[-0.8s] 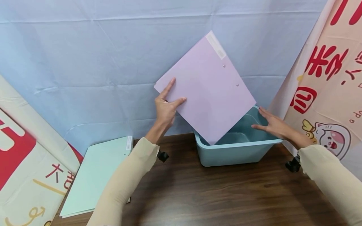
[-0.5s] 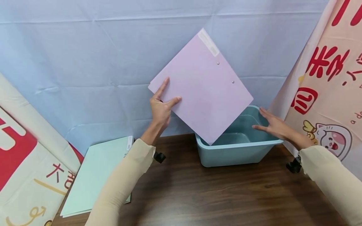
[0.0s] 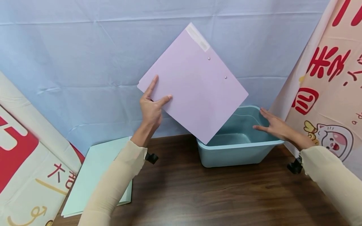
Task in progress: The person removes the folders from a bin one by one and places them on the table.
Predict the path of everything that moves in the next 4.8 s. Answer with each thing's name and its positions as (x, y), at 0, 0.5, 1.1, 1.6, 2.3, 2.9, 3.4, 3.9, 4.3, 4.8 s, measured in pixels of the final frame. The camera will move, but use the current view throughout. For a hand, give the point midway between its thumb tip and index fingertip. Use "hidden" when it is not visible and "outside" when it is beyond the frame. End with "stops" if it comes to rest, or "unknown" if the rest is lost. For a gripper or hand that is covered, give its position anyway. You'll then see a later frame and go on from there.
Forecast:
purple folder: (195, 84) (183, 80) (168, 85) (156, 93) (143, 109) (140, 123) (150, 140) (156, 149) (160, 154) (164, 160)
left hand: (169, 86) (155, 83) (141, 87) (129, 92) (118, 100) (119, 110) (133, 122) (141, 128) (145, 130) (151, 136)

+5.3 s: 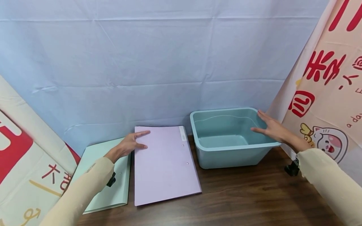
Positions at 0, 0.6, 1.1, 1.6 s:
left hand: (153, 140) (154, 145) (152, 146) (153, 148)

